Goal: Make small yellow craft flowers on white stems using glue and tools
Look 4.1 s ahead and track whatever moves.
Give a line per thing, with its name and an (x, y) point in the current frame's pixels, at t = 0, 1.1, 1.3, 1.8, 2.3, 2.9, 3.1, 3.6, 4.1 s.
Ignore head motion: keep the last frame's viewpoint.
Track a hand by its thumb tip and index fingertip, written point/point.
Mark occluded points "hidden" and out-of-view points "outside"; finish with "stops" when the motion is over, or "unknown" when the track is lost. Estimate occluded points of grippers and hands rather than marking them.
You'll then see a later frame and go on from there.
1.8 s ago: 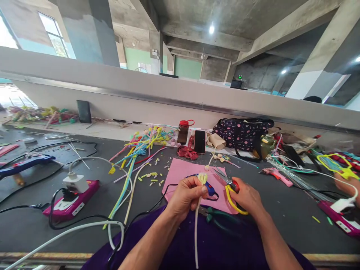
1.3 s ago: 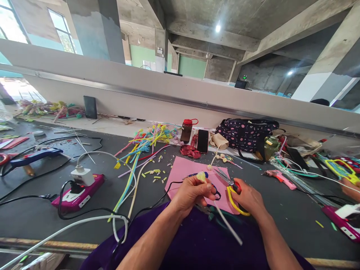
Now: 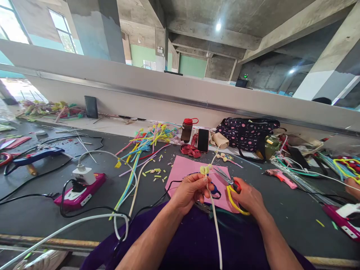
yellow craft flower on white stem: (205, 173) (209, 173) (208, 172) (206, 172) (204, 170) (199, 167) (200, 167) (201, 167) (189, 161)
scissors with red and yellow handles: (233, 187) (237, 186) (238, 187) (236, 187) (235, 190) (246, 190) stops
left hand: (209, 179)/(210, 182) (210, 179)/(213, 185) (208, 178)/(211, 184) (206, 178)/(207, 184) (204, 177)/(207, 184) (202, 172)/(205, 179) (202, 173)/(206, 177) (206, 174)/(206, 175) (195, 169)/(193, 170)
right hand: (232, 188)/(233, 180) (233, 186)/(233, 174) (234, 187)/(234, 173) (234, 189)/(235, 178) (237, 193)/(237, 183) (199, 180)/(200, 184) (199, 182)/(196, 184) (200, 186)/(201, 191) (194, 205)/(196, 209)

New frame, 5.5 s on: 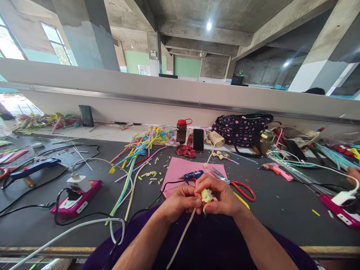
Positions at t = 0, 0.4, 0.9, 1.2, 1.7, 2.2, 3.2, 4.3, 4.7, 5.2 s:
yellow craft flower on white stem: (206, 197) (207, 196) (206, 193) (205, 193) (206, 193) (205, 191) (186, 199) (177, 196) (179, 204) (178, 211)
left hand: (202, 201)/(203, 205) (202, 201)/(203, 205) (202, 199)/(202, 204) (203, 199)/(202, 204) (202, 198)/(203, 204) (203, 196)/(203, 203) (185, 208)/(186, 212) (180, 203)/(184, 203) (184, 212)/(187, 213) (182, 217)/(184, 216)
right hand: (205, 214)/(197, 195) (202, 213)/(197, 196) (207, 207)/(196, 187) (218, 188)/(203, 185) (218, 190)/(204, 188) (216, 192)/(202, 183) (203, 184)/(200, 182) (188, 205)/(190, 211) (184, 218)/(185, 218) (184, 222)/(189, 226)

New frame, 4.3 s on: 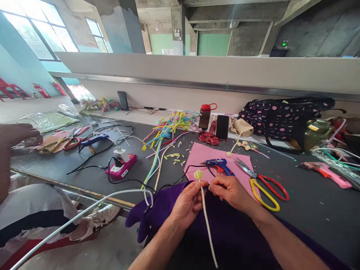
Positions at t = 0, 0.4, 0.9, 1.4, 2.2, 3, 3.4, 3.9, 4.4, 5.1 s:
yellow craft flower on white stem: (199, 177) (201, 185) (199, 190) (180, 158) (214, 149) (212, 149) (221, 152) (223, 152) (224, 154) (217, 151)
left hand: (202, 184)/(205, 185) (205, 193)/(208, 194) (204, 197)/(205, 196) (187, 162)/(187, 162) (215, 153)/(216, 157) (213, 152)/(214, 156) (221, 156)/(220, 161) (223, 155)/(222, 160) (223, 157)/(221, 163) (216, 155)/(218, 158)
right hand: (209, 187)/(211, 193) (206, 198)/(206, 198) (205, 201)/(209, 205) (212, 195)/(216, 199) (240, 193)/(242, 199) (264, 159)/(264, 162) (250, 169)/(248, 171) (255, 168)/(253, 170) (256, 167)/(254, 170) (239, 167)/(240, 164)

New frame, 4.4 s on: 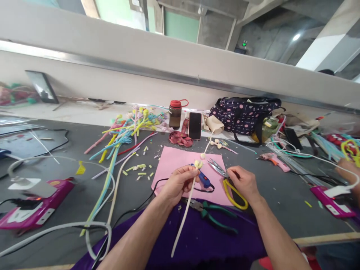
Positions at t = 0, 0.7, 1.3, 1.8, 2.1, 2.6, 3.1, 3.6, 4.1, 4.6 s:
yellow craft flower on white stem: (198, 166) (191, 164) (191, 165) (177, 157) (193, 167) (187, 170) (167, 161) (166, 161) (178, 159) (191, 162)
small yellow pipe cleaner piece: hidden hidden hidden hidden hidden hidden hidden (142, 166) (192, 161) (195, 173)
left hand: (197, 171)/(196, 177) (190, 169)/(193, 172) (191, 171)/(193, 174) (178, 163)/(180, 165) (192, 174)/(195, 178) (184, 179)/(189, 183) (163, 172)/(174, 174) (162, 171)/(172, 174) (177, 164)/(182, 169) (193, 168)/(193, 175)
right hand: (229, 172)/(227, 174) (214, 172)/(214, 169) (218, 171)/(217, 169) (219, 172)/(219, 170) (219, 168)/(217, 167) (202, 166)/(198, 165) (142, 166)/(138, 167) (143, 165)/(142, 167) (194, 164)/(194, 163) (197, 177)/(197, 178)

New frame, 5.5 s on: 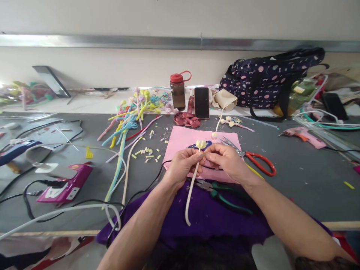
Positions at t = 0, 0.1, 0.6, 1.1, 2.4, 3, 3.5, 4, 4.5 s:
yellow craft flower on white stem: (200, 146) (201, 146) (202, 148) (204, 148) (185, 137) (165, 129) (194, 142) (196, 144) (198, 146)
small yellow pipe cleaner piece: (203, 153) (204, 154) (206, 156) (208, 157) (190, 145) (172, 136) (199, 150) (200, 153) (203, 155)
left hand: (205, 153)/(203, 159) (205, 154)/(202, 160) (206, 157)/(202, 163) (207, 158)/(203, 163) (188, 147)/(187, 154) (171, 138)/(168, 143) (198, 151)/(194, 158) (199, 153)/(197, 161) (201, 155)/(199, 163)
right hand: (205, 155)/(205, 158) (206, 156)/(206, 158) (208, 156)/(209, 160) (209, 156)/(209, 161) (247, 123)/(245, 125) (301, 114)/(300, 115) (233, 133)/(230, 135) (224, 138)/(223, 144) (208, 154)/(209, 160)

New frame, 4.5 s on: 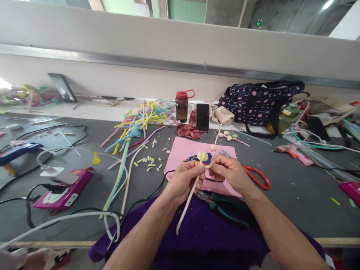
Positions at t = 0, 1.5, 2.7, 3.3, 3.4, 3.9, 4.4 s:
yellow craft flower on white stem: (202, 157) (179, 149) stops
blue hot glue gun: (209, 158) (230, 151) (214, 167) (213, 167) (211, 168) (208, 170) (211, 168)
small yellow pipe cleaner piece: (206, 166) (185, 155) hidden hidden hidden hidden hidden
left hand: (205, 165)/(203, 173) (186, 154)/(186, 163) stops
right hand: (211, 166)/(211, 171) (221, 171)/(216, 160) (211, 185)/(211, 167) (210, 185)/(214, 162) (209, 186)/(212, 163) stops

